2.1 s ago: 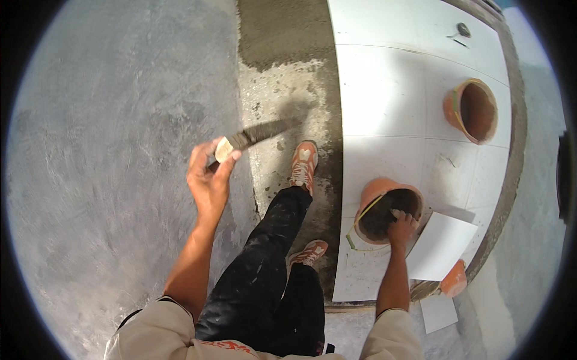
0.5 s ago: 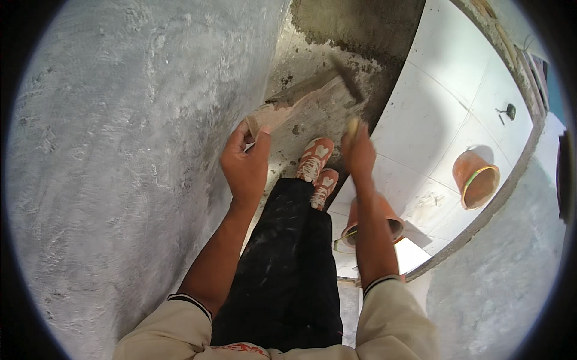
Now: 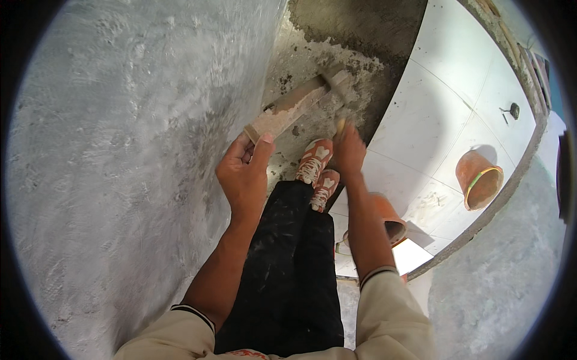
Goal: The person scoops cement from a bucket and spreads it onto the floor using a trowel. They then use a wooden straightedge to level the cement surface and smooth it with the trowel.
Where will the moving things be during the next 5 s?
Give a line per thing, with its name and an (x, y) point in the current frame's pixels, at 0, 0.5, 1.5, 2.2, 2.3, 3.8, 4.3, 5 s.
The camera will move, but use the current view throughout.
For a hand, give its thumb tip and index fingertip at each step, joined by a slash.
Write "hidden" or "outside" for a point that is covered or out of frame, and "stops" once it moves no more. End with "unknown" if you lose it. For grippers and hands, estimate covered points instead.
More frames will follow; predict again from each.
wooden straightedge: (298, 101) (316, 123) (319, 113) (313, 123) (312, 123) (294, 111) (303, 111) (298, 113)
trowel with wooden handle: (339, 99) (353, 162) (344, 163) (344, 155) (348, 148) (363, 97) (366, 97) (395, 220)
left hand: (266, 137)/(263, 127) (287, 173)/(289, 152) (295, 156)/(284, 135) (292, 169)/(280, 154) (292, 169)/(280, 154) (260, 148)/(251, 134) (266, 152)/(253, 138) (260, 151)/(253, 142)
right hand: (338, 134)/(348, 125) (359, 201)/(368, 185) (347, 215)/(361, 190) (349, 202)/(361, 179) (352, 189)/(363, 167) (345, 118)/(357, 112) (348, 131)/(360, 122) (365, 232)/(376, 228)

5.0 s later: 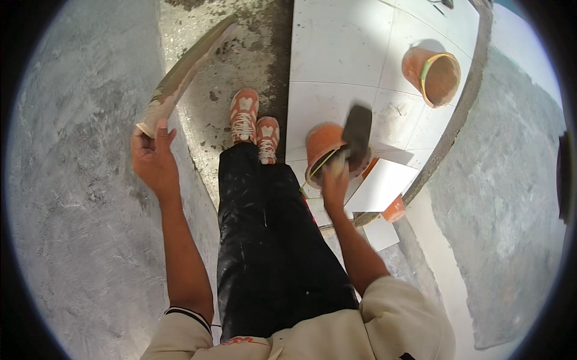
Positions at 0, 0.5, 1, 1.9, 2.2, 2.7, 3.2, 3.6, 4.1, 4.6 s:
wooden straightedge: (183, 69) (216, 69) (355, 16) outside outside hidden hidden hidden outside outside
left hand: (160, 122)/(154, 118) (145, 153)/(153, 139) (226, 99)/(234, 96) unknown
right hand: (325, 166)/(336, 158) (321, 166)/(326, 157) (324, 27)/(334, 32) outside outside unknown

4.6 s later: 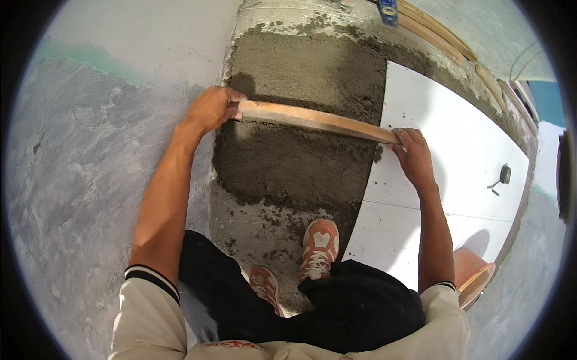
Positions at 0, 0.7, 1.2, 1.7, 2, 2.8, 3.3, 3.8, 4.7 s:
wooden straightedge: (317, 120) (317, 98) (322, 48) (321, 76) (317, 100) (314, 89) (312, 140) (320, 122) (314, 111)
left hand: (236, 108)/(243, 95) (238, 86)/(245, 73) (244, 42)/(252, 29) (238, 68)/(247, 55) (234, 91)/(242, 77) (230, 81)/(237, 68) (230, 127)/(239, 112) (233, 110)/(242, 97) (232, 100)/(241, 87)
right hand: (393, 141)/(395, 127) (397, 122)/(397, 109) (396, 79)/(401, 68) (393, 105)/(398, 92) (389, 130)/(391, 117) (387, 115)/(390, 103) (382, 170)/(386, 157) (390, 154)/(393, 142) (388, 137)/(392, 125)

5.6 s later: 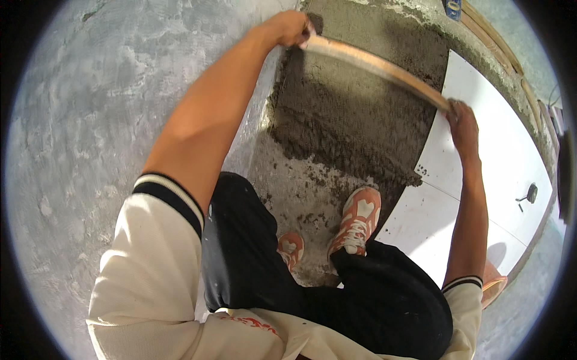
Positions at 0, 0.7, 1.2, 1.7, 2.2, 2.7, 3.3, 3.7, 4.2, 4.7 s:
wooden straightedge: (380, 67) (374, 83) (369, 104) (364, 121) (368, 113) (356, 151) (359, 139) (390, 168) (444, 260) (443, 258)
trowel with wooden handle: hidden hidden hidden hidden hidden hidden hidden hidden (349, 348) (363, 345)
left hand: (303, 38)/(313, 30) (295, 60)/(306, 50) (289, 81)/(298, 70) (283, 97)/(293, 86) (282, 90)/(292, 78) (274, 116)/(283, 105) (274, 104)/(282, 98) (309, 91)/(325, 84) (371, 83)/(378, 60) (343, 57)/(348, 39)
right hand: (448, 111)/(451, 99) (445, 125)/(448, 112) (437, 148)/(441, 135) (432, 158)/(435, 145) (431, 147)/(436, 136) (417, 180)/(423, 169) (418, 172)/(423, 162) (411, 210)/(422, 199) (391, 270)/(399, 272) (347, 336)/(356, 339)

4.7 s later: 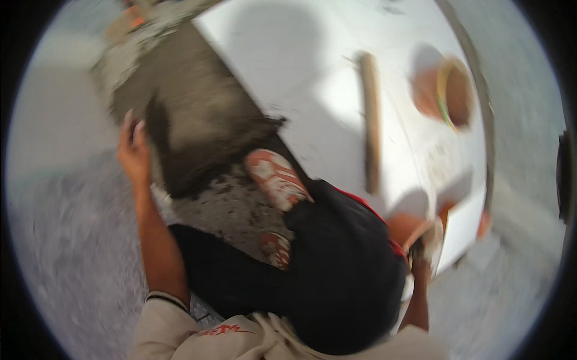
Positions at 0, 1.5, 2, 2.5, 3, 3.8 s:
trowel with wooden handle: (429, 239) (251, 154) (212, 82) (205, 70) (224, 123) (187, 51)
left hand: (137, 126)/(130, 115) (78, 189)/(65, 181) (80, 190)/(67, 183) (81, 189)/(68, 181) (78, 192)/(63, 184) (87, 184)/(71, 176)
right hand: (412, 248)/(423, 240) (277, 156)/(281, 162) (231, 87)/(240, 86) (225, 72)/(235, 75) (250, 111)/(258, 119) (202, 32)/(209, 42)

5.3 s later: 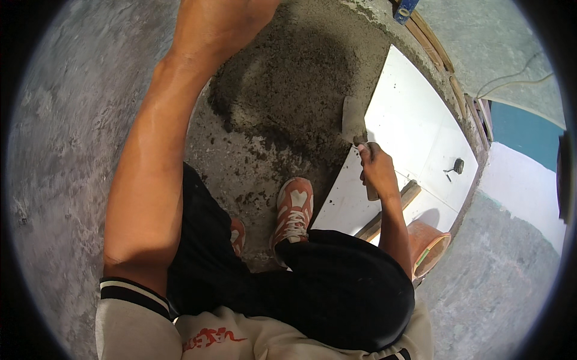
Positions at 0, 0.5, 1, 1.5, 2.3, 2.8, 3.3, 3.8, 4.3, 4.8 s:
trowel with wooden handle: (357, 132) (374, 132) (346, 164) (329, 149) (381, 111) (352, 132) (354, 81) (357, 109) (356, 136) (315, 129)
left hand: outside outside outside outside outside outside outside outside outside (312, 29)/outside
right hand: (362, 143)/(364, 149) (372, 149)/(379, 150) (349, 188)/(355, 181) (332, 175)/(338, 166) (382, 130)/(387, 129) (352, 148)/(346, 154) (355, 90)/(348, 101) (356, 127)/(360, 128) (363, 150)/(355, 156) (330, 152)/(335, 143)

